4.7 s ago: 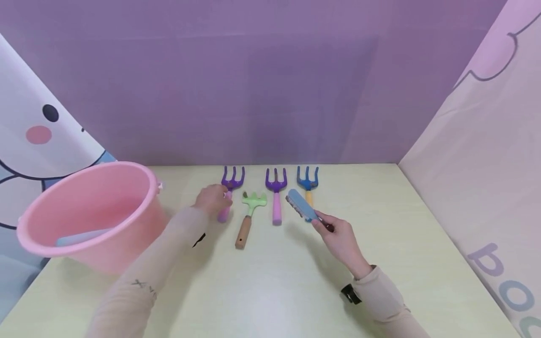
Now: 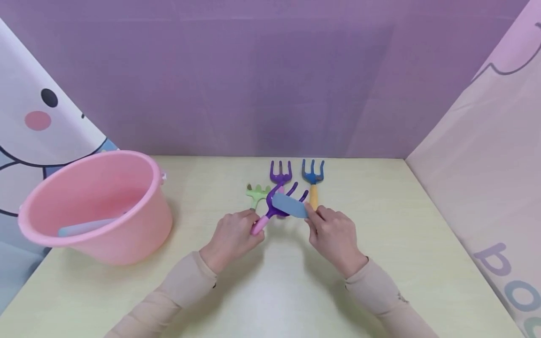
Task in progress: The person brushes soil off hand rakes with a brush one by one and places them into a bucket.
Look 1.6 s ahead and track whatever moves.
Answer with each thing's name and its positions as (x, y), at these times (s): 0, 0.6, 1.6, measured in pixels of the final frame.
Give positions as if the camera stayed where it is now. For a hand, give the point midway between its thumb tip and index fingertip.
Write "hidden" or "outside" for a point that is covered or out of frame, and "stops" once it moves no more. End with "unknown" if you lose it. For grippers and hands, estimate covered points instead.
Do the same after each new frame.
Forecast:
blue brush with dark handle: (296, 208) (300, 215) (305, 197)

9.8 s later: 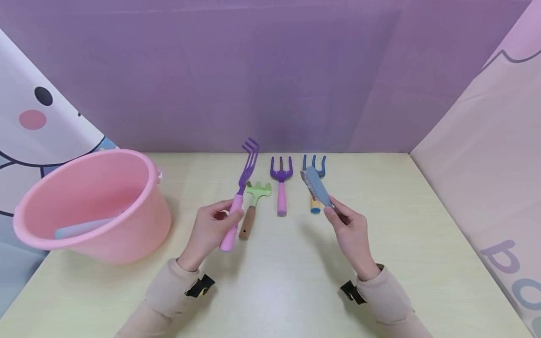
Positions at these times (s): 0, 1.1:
purple hand rake with pink handle: (240, 193) (224, 217)
left hand: (239, 208) (217, 233)

